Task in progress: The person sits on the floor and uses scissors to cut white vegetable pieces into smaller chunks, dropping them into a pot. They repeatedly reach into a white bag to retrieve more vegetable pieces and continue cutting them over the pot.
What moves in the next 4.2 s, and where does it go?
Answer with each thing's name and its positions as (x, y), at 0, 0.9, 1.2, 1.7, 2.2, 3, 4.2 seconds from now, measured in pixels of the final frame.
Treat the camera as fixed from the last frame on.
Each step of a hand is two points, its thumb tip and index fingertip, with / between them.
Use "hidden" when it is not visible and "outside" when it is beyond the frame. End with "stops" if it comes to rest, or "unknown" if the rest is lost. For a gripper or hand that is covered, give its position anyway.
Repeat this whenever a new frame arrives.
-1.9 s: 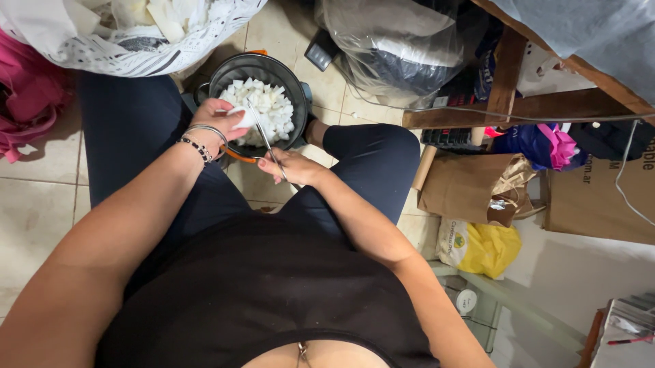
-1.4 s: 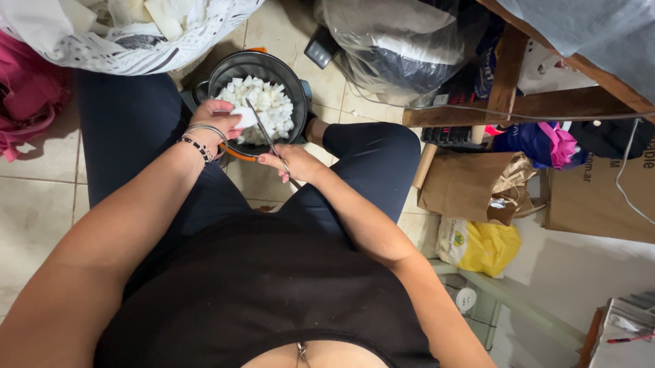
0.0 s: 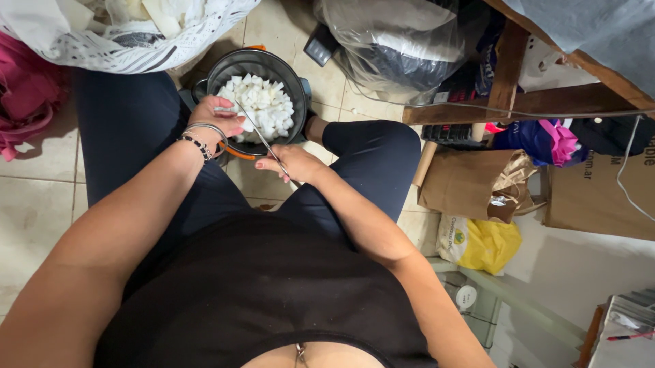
metal scissors: (264, 142) (264, 138) (267, 141) (283, 117) (283, 116) (260, 139) (273, 148)
thin translucent vegetable strip: hidden hidden hidden hidden outside (238, 108) (251, 117)
left hand: (245, 120)/(230, 105) (245, 115)/(241, 108) (241, 111)/(237, 105) (187, 22)/(193, 25) outside (230, 106)/(245, 79) (246, 122)/(256, 92)
right hand: (254, 163)/(268, 165) (257, 158)/(268, 166) (258, 156)/(269, 167) (271, 133)/(278, 146) (270, 132)/(280, 146) (259, 173)/(271, 169) (294, 160)/(289, 177)

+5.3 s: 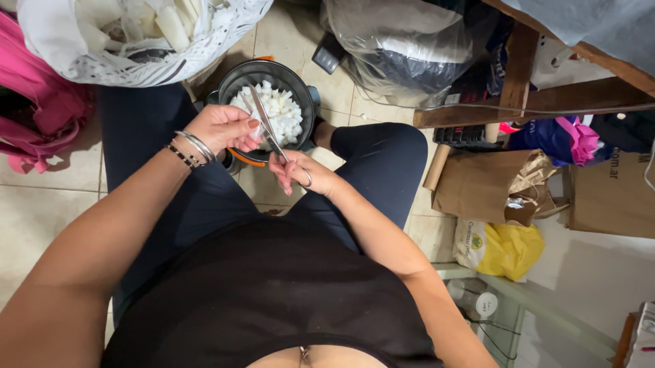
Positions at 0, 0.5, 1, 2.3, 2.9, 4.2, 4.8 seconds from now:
metal scissors: (272, 137) (306, 114) (304, 110) (276, 145) stops
long cream vegetable piece: (172, 28) (172, 28) hidden (248, 119) (241, 119) (249, 120) (247, 116)
left hand: (257, 123)/(257, 128) (270, 119)/(254, 100) (185, 22)/(186, 30) (245, 113)/(249, 103) (248, 126)/(247, 110) (261, 126)/(247, 115) (252, 123)/(239, 111)
right hand: (288, 164)/(274, 174) (301, 126)/(290, 143) (295, 124)/(294, 142) (264, 159)/(276, 165) (265, 160)/(276, 169) (268, 157)/(274, 172) (266, 156)/(276, 175)

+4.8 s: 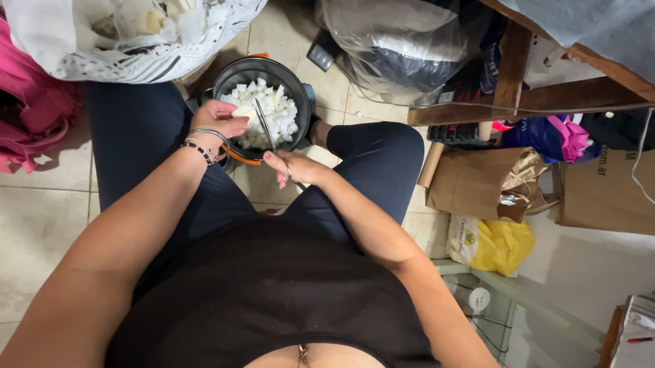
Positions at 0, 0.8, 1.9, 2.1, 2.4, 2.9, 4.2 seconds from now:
metal scissors: (270, 141) (269, 142) (267, 140) (266, 139) (267, 142) (284, 133) (287, 123)
left hand: (248, 121)/(235, 108) (245, 120)/(239, 106) (253, 122)/(250, 114) (253, 123)/(250, 116) (251, 122)/(248, 117) (251, 114)/(244, 93) (107, 15)/(105, 1)
right hand: (264, 154)/(273, 173) (263, 157)/(271, 172) (264, 158)/(271, 171) (261, 158)/(270, 171) (260, 161)/(271, 169) (270, 138)/(277, 153) (271, 138)/(281, 151)

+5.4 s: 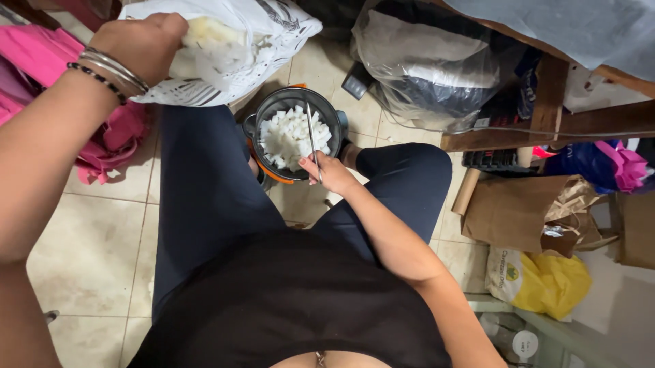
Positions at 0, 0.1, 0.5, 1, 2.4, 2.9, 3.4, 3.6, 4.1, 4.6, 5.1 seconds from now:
metal scissors: (312, 143) (313, 143) (312, 143) (348, 125) (355, 117) (341, 128) (313, 129) (319, 134) (337, 124) (310, 153) (313, 152)
bunch of yellowish and white vegetable pieces: (210, 49) (207, 48) (200, 36) (308, 119) (315, 120) (299, 133) (300, 152) (299, 157) (295, 156) (287, 147) (285, 147)
left hand: (155, 46)/(166, 34) (178, 39)/(174, 27) (154, 6)/(154, 36) (281, 114)/(281, 106) (302, 130)/(290, 113) (299, 131)/(293, 108) (292, 153)/(298, 132) (301, 157)/(306, 132) (303, 146)/(300, 146) (290, 128)/(283, 137) (293, 139)/(280, 139)
right hand: (300, 160)/(311, 170) (300, 159)/(311, 169) (299, 159)/(309, 168) (343, 129)/(327, 140) (329, 134)/(341, 124) (327, 140)/(330, 123) (304, 149)/(314, 135) (306, 148)/(314, 135) (318, 142)/(323, 130) (299, 165)/(306, 176) (300, 164)/(313, 176)

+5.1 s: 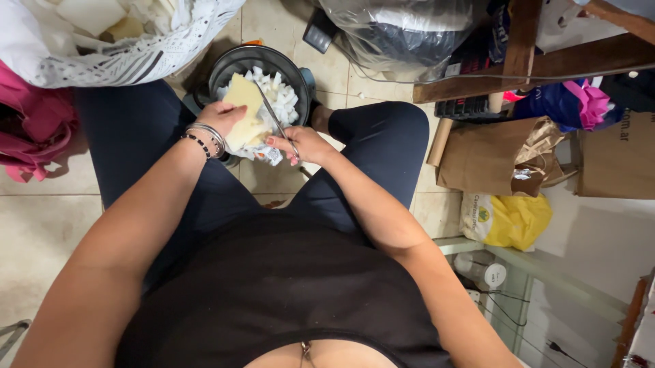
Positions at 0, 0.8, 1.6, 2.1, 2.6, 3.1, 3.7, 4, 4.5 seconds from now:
bunch of yellowish and white vegetable pieces: (247, 119) (240, 135) (238, 131) (235, 126) (237, 128) (236, 133) (233, 133) (237, 138) (235, 127)
left hand: (254, 109)/(240, 110) (244, 128)/(238, 127) (236, 117)/(239, 114) (226, 114)/(233, 113) (238, 108)/(237, 106) (236, 113)/(233, 110) (228, 112)/(231, 109) (240, 118)/(241, 115) (231, 105)/(229, 102)
right hand: (265, 140)/(282, 151) (272, 156)/(288, 154) (269, 149)/(285, 154) (272, 150)/(289, 155) (279, 156)/(296, 153) (274, 149)/(289, 151) (277, 164)/(291, 159) (273, 160)/(289, 158) (272, 147)/(288, 156)

